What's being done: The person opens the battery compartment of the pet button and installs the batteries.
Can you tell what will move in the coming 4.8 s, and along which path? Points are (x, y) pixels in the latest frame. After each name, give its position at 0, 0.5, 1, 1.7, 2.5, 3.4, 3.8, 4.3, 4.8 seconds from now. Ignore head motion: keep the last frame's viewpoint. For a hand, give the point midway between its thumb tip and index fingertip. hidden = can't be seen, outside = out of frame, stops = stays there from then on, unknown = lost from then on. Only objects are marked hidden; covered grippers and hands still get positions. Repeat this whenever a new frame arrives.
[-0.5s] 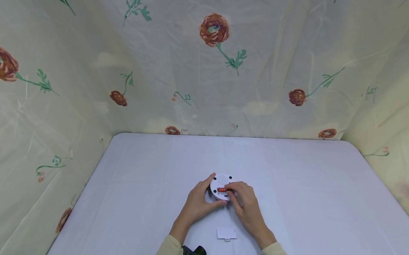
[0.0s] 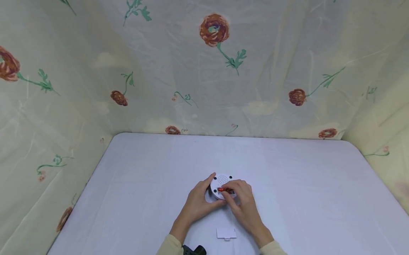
right hand: (228, 186) (226, 187) (235, 177) (234, 177) (233, 179) (233, 179) (232, 180) (230, 182) (233, 181)

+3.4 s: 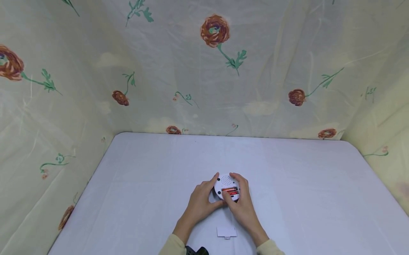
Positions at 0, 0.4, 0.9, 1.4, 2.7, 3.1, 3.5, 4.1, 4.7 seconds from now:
white battery cover: (226, 232) (226, 232) (226, 232) (226, 232) (226, 232) (227, 231) (227, 234) (228, 228) (232, 219)
right hand: (233, 179) (232, 180) (230, 182) (233, 180) (235, 213) (230, 225) (231, 227) (231, 222) (235, 213)

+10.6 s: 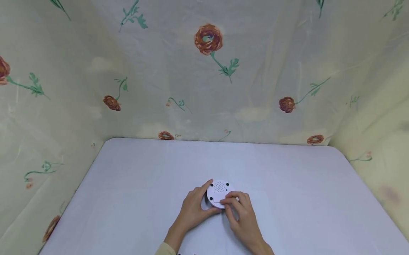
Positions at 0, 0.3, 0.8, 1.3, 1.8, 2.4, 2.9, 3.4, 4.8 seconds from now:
white battery cover: (221, 199) (221, 199) (221, 199) (221, 199) (222, 197) (215, 187) hidden hidden hidden
left hand: (224, 189) (224, 189) (224, 189) (223, 189) (223, 188) (217, 182) (218, 184) (216, 184) (225, 192)
right hand: (230, 199) (230, 199) (230, 199) (229, 199) (233, 192) (233, 191) (232, 193) (234, 191) (238, 190)

